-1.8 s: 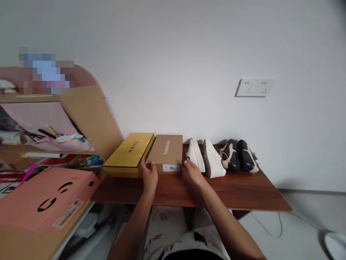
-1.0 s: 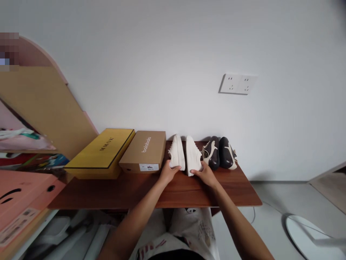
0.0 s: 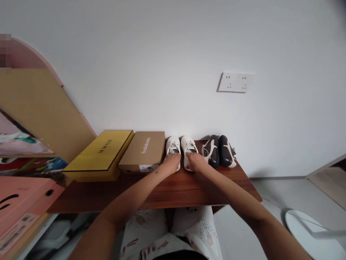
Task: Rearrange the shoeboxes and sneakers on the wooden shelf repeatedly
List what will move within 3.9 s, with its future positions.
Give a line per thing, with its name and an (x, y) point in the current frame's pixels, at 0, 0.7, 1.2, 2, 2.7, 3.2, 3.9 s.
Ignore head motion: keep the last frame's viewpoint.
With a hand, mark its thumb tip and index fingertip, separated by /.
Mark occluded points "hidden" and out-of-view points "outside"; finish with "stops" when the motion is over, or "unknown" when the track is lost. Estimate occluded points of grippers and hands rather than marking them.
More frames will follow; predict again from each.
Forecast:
left hand: (176, 169)/(180, 161) (183, 164)/(184, 155) (214, 165)/(207, 155) (215, 167)/(217, 158) (218, 163)/(218, 155) (173, 180)/(173, 171) (89, 168)/(86, 172)
right hand: (187, 169)/(187, 160) (191, 164)/(191, 156) (225, 159)/(228, 161) (224, 167)/(223, 159) (225, 161)/(225, 154) (192, 171)/(192, 169) (149, 160)/(149, 163)

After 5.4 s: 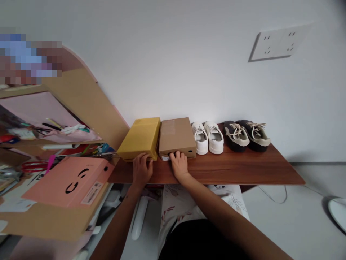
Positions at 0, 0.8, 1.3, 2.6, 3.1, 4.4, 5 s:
yellow shoebox: (140, 139) (140, 137) (140, 137) (140, 137) (140, 137) hidden (147, 138)
white sneaker: (200, 137) (198, 133) (208, 132) (205, 135) stops
white sneaker: (214, 137) (216, 134) (224, 142) (224, 138) stops
black and cream sneaker: (236, 135) (236, 135) (236, 135) (249, 131) (243, 132) stops
black and cream sneaker: (256, 135) (256, 135) (256, 135) (264, 130) (260, 130) stops
left hand: (151, 160)/(150, 154) (205, 140)/(203, 139) (204, 138)/(203, 141) (251, 140)/(243, 130) (213, 147)/(199, 137) unknown
right hand: (172, 156)/(170, 156) (216, 142)/(221, 139) (232, 151)/(228, 147) (277, 138)/(279, 138) (220, 159)/(226, 149) (187, 157)/(188, 145) (159, 171)/(159, 162)

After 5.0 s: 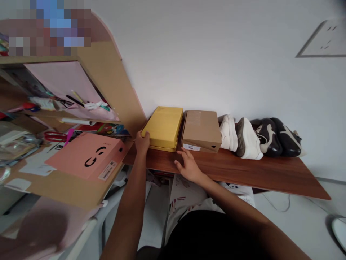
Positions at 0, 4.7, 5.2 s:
left hand: (147, 132)/(144, 131) (142, 133)/(140, 130) (169, 139)/(164, 132)
right hand: (176, 161)/(176, 152) (170, 135)/(169, 133) (208, 133)/(209, 128)

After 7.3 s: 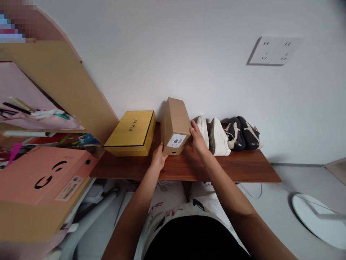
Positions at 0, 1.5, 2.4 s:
brown cardboard shoebox: (175, 126) (169, 132) (169, 131)
left hand: (162, 143)/(164, 143) (157, 137)/(153, 136) (206, 144)/(194, 137)
right hand: (190, 128)/(192, 121) (182, 138)/(181, 138) (217, 150)/(221, 147)

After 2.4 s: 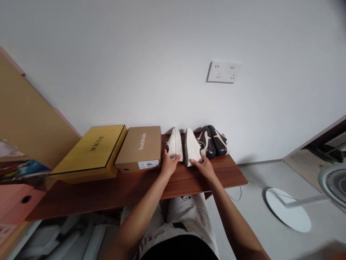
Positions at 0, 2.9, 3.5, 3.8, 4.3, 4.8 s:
right hand: (190, 161)/(195, 157) (216, 152)/(217, 147) (216, 153)/(217, 149) (216, 148)/(215, 142) (151, 171)/(152, 175) (149, 154)/(155, 157)

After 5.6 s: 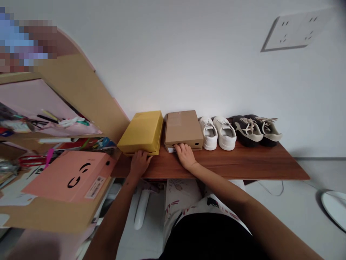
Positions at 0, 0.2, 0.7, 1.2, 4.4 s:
left hand: (150, 157)/(147, 156) (152, 154)/(145, 148) (217, 139)/(216, 136) (205, 140)/(206, 137) (114, 147)/(122, 146)
right hand: (178, 152)/(174, 148) (188, 156)/(190, 145) (228, 140)/(231, 137) (247, 151)/(250, 146) (145, 141)/(156, 137)

